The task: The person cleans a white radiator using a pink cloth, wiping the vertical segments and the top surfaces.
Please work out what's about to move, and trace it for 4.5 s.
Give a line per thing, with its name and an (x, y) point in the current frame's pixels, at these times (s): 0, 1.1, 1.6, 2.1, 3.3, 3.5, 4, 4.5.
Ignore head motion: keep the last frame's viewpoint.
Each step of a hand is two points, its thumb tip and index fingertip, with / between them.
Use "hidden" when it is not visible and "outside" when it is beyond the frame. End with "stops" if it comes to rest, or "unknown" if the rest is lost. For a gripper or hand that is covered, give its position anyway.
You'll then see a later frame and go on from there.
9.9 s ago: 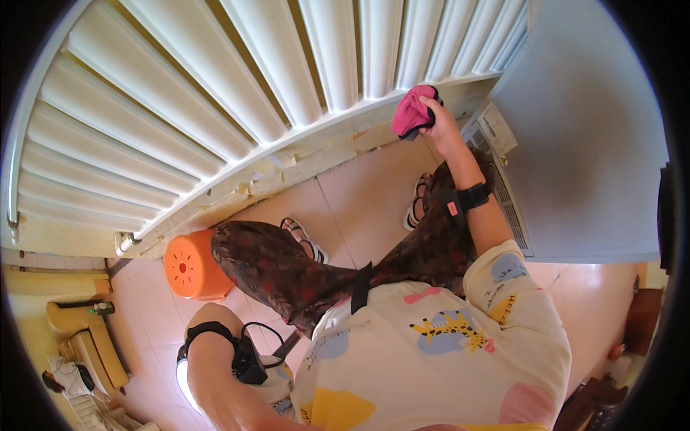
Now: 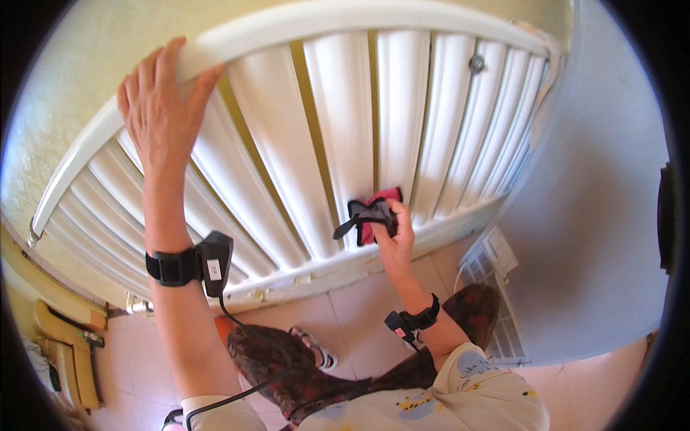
pink cloth with black trim: (374, 217) (413, 154) (412, 206) (377, 272) (357, 308) (359, 299) (352, 287) (352, 300)
right hand: (372, 221)/(382, 204) (402, 166)/(406, 137) (377, 217)/(384, 189) (402, 256)/(391, 252) (366, 287)/(352, 284) (376, 280)/(379, 260) (396, 270)/(384, 250) (384, 298)/(375, 272)

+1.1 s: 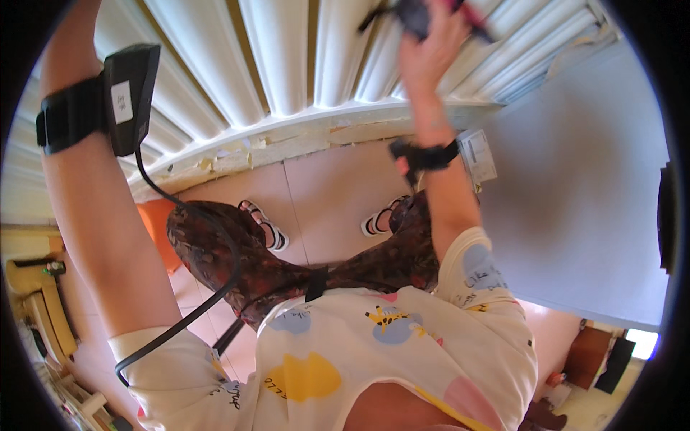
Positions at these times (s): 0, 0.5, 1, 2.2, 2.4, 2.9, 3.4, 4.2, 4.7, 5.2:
pink cloth with black trim: (431, 15) (408, 74) (350, 142) (325, 180) (327, 171) (320, 155) (316, 172) (331, 165) (283, 122) outside
right hand: (411, 25)/outside (361, 78)/(379, 46) (382, 128)/(369, 122) (338, 156)/(320, 152) (349, 150)/(353, 129) (376, 142)/(365, 116) (354, 173)/(347, 142) (356, 129)/(356, 126) (371, 131)/(353, 136) (346, 153)/(337, 154)

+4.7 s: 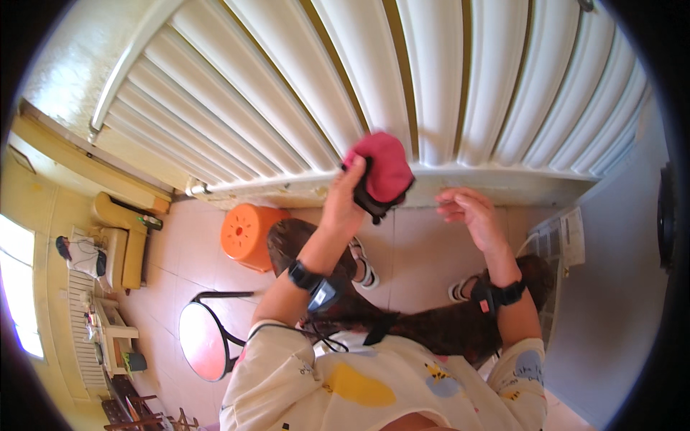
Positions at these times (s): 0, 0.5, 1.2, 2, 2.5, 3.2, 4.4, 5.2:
pink cloth with black trim: (381, 172) (281, 46) (262, 22) (354, 153) outside (327, 97) outside (456, 68)
left hand: (358, 157)/(369, 149) (311, 73)/(309, 39) (307, 43)/(280, 12) (358, 175)/(368, 153) (287, 18)/outside (339, 120)/(337, 86) outside (434, 73)/(477, 67)
right hand: (460, 195)/(444, 197) (436, 212)/(429, 211) (419, 230)/(415, 222) (429, 240)/(427, 233) (431, 237)/(428, 230) (433, 240)/(431, 232) (428, 251)/(427, 243) (431, 250)/(431, 244)

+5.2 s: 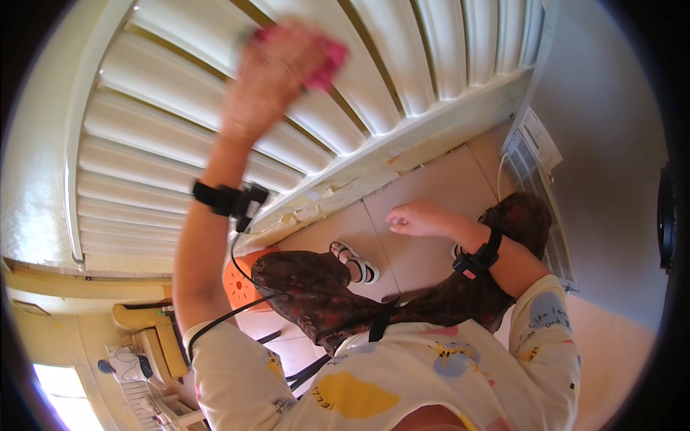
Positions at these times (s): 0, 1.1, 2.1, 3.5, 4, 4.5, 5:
pink cloth with black trim: (305, 59) (405, 2) (352, 130) (98, 136) (228, 192) (191, 181) (205, 183)
left hand: (290, 76)/(322, 45) outside (344, 147)/(369, 126) (113, 139)/(87, 139) (229, 203)/(226, 193) (190, 196)/(182, 180) (203, 195)/(201, 180)
right hand: (394, 228)/(393, 221) (397, 239)/(395, 231) (403, 234)/(400, 223) (405, 239)/(401, 229) (407, 243)/(402, 232) (410, 239)/(407, 229) (409, 234)/(406, 224)

